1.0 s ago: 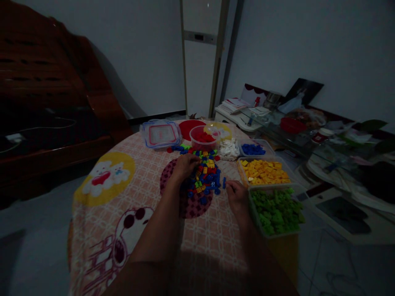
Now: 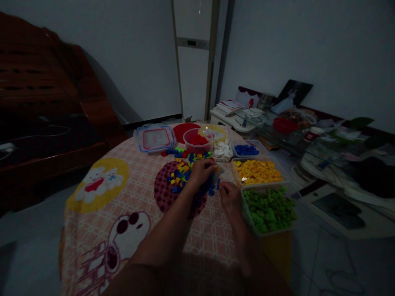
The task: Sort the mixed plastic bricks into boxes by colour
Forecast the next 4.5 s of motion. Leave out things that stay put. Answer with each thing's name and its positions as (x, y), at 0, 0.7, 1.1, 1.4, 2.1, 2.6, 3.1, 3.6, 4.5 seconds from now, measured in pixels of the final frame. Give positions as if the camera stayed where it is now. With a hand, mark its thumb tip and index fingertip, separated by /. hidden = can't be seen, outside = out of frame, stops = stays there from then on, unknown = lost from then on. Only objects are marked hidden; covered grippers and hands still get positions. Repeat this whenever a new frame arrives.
pile of mixed bricks: (187, 173) (187, 173) (187, 173) (187, 173) (200, 179) (209, 182) stops
left hand: (216, 166)/(216, 166) (190, 158)/(192, 153) (174, 157)/(171, 151) (175, 153)/(176, 150) (190, 161)/(191, 158) (206, 159)/(209, 155) (210, 155)/(206, 154) (208, 155)/(207, 154) (206, 161)/(208, 160)

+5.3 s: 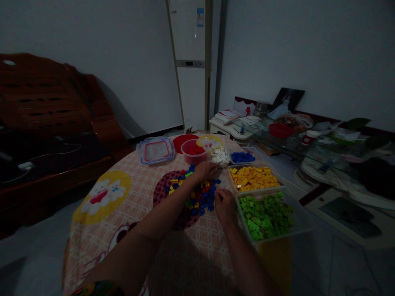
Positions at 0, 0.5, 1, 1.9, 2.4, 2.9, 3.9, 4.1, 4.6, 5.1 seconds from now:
round clear tub of red bricks: (194, 150) (194, 150) (194, 150) (194, 150) (194, 150) (194, 150) (203, 149) (205, 149) stops
clear box of white bricks: (219, 156) (218, 151) (218, 149) (219, 149) (219, 149) (225, 146) stops
left hand: (215, 169)/(218, 167) (220, 163)/(221, 157) (215, 160)/(217, 160) (212, 155)/(215, 151) (216, 157)/(219, 150) (222, 153)/(222, 147) (215, 155)/(215, 157) (213, 154)/(215, 150) (176, 171)/(176, 167) (195, 170)/(196, 164)

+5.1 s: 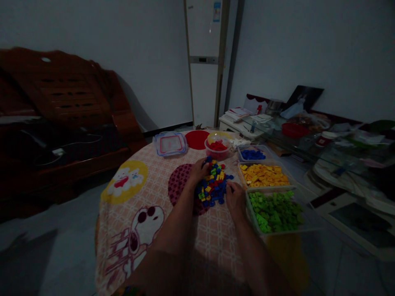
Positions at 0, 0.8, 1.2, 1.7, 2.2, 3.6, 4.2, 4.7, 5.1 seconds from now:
left hand: (206, 163)/(207, 158) (203, 168)/(202, 163) (204, 158)/(206, 154) (212, 164)/(211, 161) (211, 168)/(213, 166) (210, 150)/(210, 145) (209, 165)/(212, 166) (211, 151)/(211, 150) (213, 149)/(211, 144)

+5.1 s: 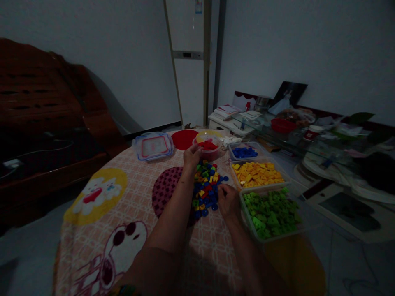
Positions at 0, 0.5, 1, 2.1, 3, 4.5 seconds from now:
left hand: (203, 149)/(201, 144) (207, 150)/(205, 146) (209, 152)/(207, 148) (208, 153)/(210, 149) (209, 156)/(212, 151) (211, 167)/(215, 166)
right hand: (220, 188)/(216, 191) (220, 188)/(216, 190) (195, 195)/(197, 172) (213, 175)/(199, 173) (216, 174)/(203, 175) (226, 183)/(223, 171)

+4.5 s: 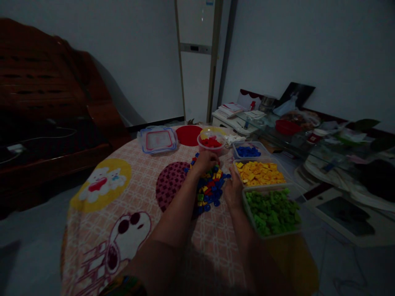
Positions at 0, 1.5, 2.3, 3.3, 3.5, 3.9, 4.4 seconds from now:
left hand: (215, 164)/(218, 163) (217, 164)/(220, 161) (188, 150)/(189, 147) (200, 147)/(202, 145) (206, 145)/(206, 140) (209, 164)/(212, 159) (216, 170)/(219, 167)

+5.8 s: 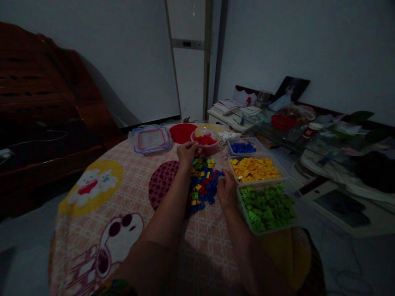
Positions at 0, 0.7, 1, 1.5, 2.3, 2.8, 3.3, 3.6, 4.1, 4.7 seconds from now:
left hand: (200, 143)/(198, 144) (208, 148)/(208, 145) (214, 169)/(218, 168) (213, 174)/(216, 172) (198, 144)/(197, 140) (200, 148)/(201, 146) (205, 160)/(207, 159) (207, 166)/(211, 165) (212, 173)/(216, 172) (199, 144)/(198, 141)
right hand: (221, 178)/(220, 168) (222, 179)/(220, 169) (222, 179)/(220, 169) (221, 179)/(220, 169) (221, 179)/(220, 169) (211, 181)/(206, 178) (217, 184)/(208, 179) (220, 182)/(216, 171) stops

